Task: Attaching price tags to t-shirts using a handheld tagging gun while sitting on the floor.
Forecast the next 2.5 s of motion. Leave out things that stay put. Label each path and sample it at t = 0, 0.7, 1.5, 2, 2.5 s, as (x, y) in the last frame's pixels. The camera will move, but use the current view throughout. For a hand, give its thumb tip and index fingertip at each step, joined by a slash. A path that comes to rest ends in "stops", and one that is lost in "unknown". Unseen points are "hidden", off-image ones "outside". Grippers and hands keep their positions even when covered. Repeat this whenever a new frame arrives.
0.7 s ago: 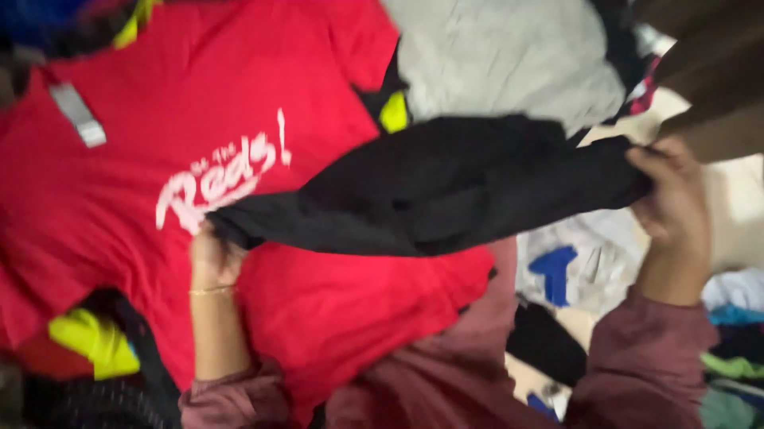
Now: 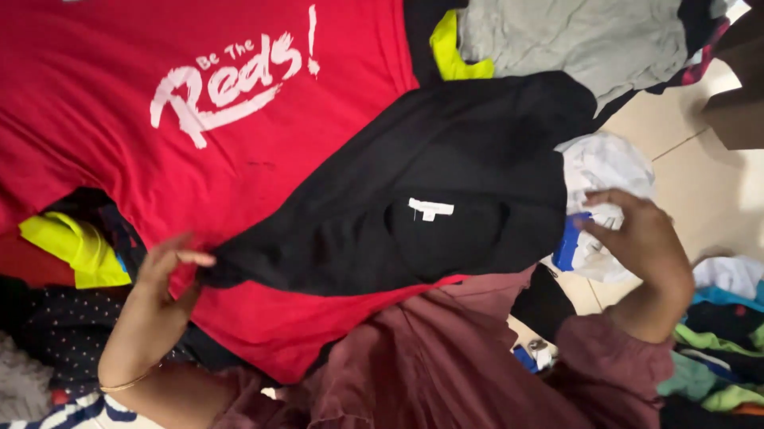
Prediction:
black t-shirt: (430, 191) (409, 185) (404, 183) (408, 185) (411, 185)
left hand: (197, 293)/(213, 265) (395, 204)/(396, 195) (405, 213)/(408, 208) stops
right hand: (581, 232)/(587, 213) (414, 220)/(415, 217) (411, 211)/(418, 211) (423, 207)/(419, 209) (422, 210)/(420, 205)

